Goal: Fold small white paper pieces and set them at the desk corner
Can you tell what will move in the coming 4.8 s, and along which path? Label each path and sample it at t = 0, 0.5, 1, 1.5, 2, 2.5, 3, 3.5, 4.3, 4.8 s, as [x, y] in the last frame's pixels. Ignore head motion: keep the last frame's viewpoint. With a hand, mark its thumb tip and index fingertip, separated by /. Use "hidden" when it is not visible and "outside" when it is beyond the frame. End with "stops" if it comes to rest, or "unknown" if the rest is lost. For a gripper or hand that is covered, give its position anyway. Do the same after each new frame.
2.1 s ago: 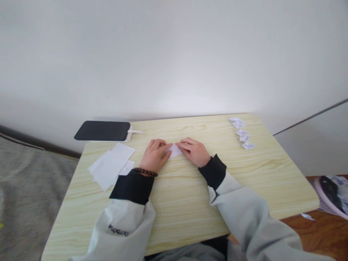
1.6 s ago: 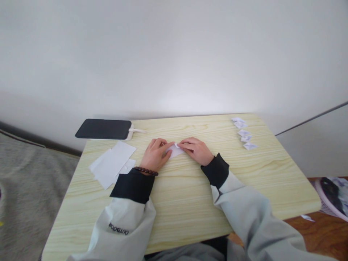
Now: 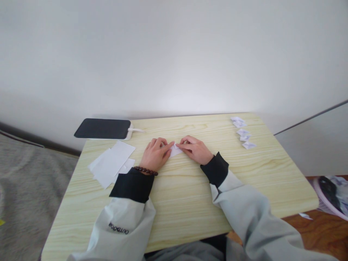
left hand: [170, 150]/[175, 144] [170, 150]/[174, 143] [170, 150]/[174, 144] [170, 150]/[175, 143] [171, 149]/[169, 144] [170, 146]/[170, 147] [171, 148]/[171, 150] stops
right hand: [181, 148]/[175, 147] [181, 149]/[175, 148] [181, 149]/[175, 147] [187, 150]/[182, 149] [181, 145]/[179, 142] [178, 146]/[176, 147] [176, 148]/[175, 150] [178, 147]/[174, 148] [179, 145]/[178, 148] [179, 146]/[179, 148]

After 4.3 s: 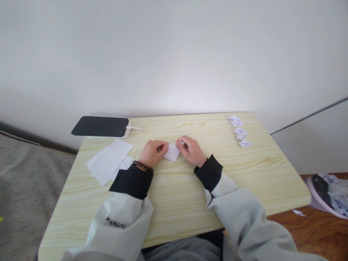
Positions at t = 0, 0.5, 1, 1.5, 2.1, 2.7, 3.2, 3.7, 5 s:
folded white paper: [173, 152] [173, 152] [173, 147] [171, 139] [172, 140] [170, 138] [169, 141] [169, 139] [170, 138]
left hand: [168, 145]/[169, 148] [169, 146]/[170, 149] [167, 143]/[168, 147] [166, 141]/[164, 141] [167, 144]/[166, 140] [166, 143]/[164, 142] [169, 145]/[169, 145] [170, 144]/[167, 145] [170, 145]/[169, 142]
right hand: [177, 144]/[176, 146] [177, 144]/[177, 146] [178, 143]/[178, 135] [176, 149]/[173, 145] [176, 147]/[172, 146] [176, 146]/[172, 145] stops

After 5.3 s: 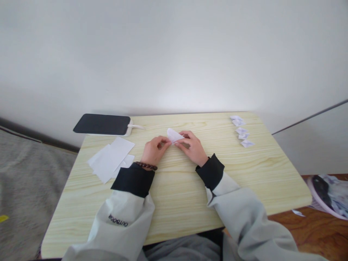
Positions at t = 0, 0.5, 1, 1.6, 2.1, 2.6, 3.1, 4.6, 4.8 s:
left hand: [170, 143]/[169, 141] [171, 144]/[171, 144] [170, 141]/[169, 141] [173, 143]/[171, 142] [174, 144]/[172, 143] [175, 145]/[173, 144] [176, 145]/[174, 146] [176, 144]/[171, 142] [176, 143]/[171, 142]

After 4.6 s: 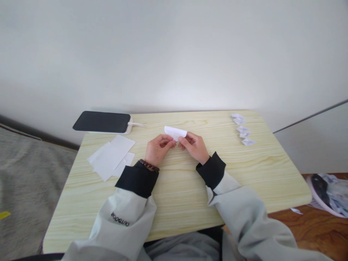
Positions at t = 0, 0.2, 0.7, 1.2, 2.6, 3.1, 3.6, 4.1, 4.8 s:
folded white paper: [175, 133] [175, 133] [175, 134] [175, 134] [173, 139] [174, 141] stops
left hand: [177, 142]/[173, 140] [177, 142]/[172, 140] [177, 142]/[168, 139] [177, 142]/[166, 134] [181, 145]/[177, 147] [172, 142]/[168, 132] [169, 144]/[169, 139] stops
right hand: [179, 138]/[177, 137] [179, 138]/[179, 140] [179, 137]/[181, 143] [179, 137]/[183, 144] [180, 138]/[182, 148] [178, 141]/[177, 135] [178, 143]/[176, 138] [178, 143]/[178, 135] [178, 143]/[177, 139]

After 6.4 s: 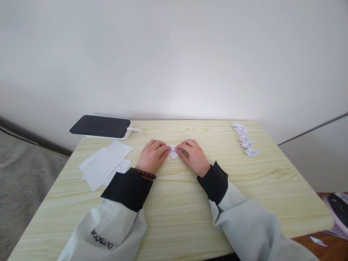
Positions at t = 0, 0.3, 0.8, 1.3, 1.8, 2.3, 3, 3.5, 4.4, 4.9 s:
folded white paper: [173, 152] [174, 152] [172, 152] [172, 153] [172, 152] [172, 153] [172, 159] [172, 157] [173, 161] [171, 161]
left hand: [169, 150]/[171, 150] [169, 152]/[171, 150] [166, 154]/[169, 152] [161, 158]/[169, 154] [167, 154]/[165, 154] [167, 154]/[167, 148] [171, 158]/[170, 153] [171, 158]/[170, 158] [173, 161]/[171, 162] [168, 158]/[170, 157]
right hand: [177, 151]/[175, 150] [176, 152]/[173, 151] [175, 156]/[172, 152] [180, 156]/[177, 153] [178, 151]/[181, 151] [176, 153]/[177, 149] [175, 156]/[175, 155] [173, 158]/[174, 158] [175, 161]/[175, 161] [179, 160]/[172, 160]

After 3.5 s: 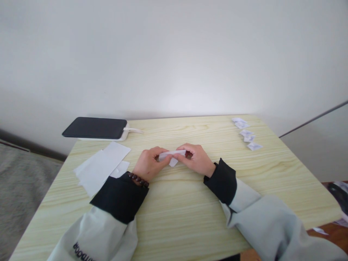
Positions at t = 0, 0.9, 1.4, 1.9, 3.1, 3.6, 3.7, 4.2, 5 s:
right hand: [175, 156]/[175, 156] [176, 159]/[176, 159] [180, 159]/[173, 159] [177, 160]/[175, 160] [181, 159]/[175, 158] [178, 159]/[175, 158] [180, 158]/[175, 158] [179, 154]/[177, 152] [180, 153]/[178, 153]

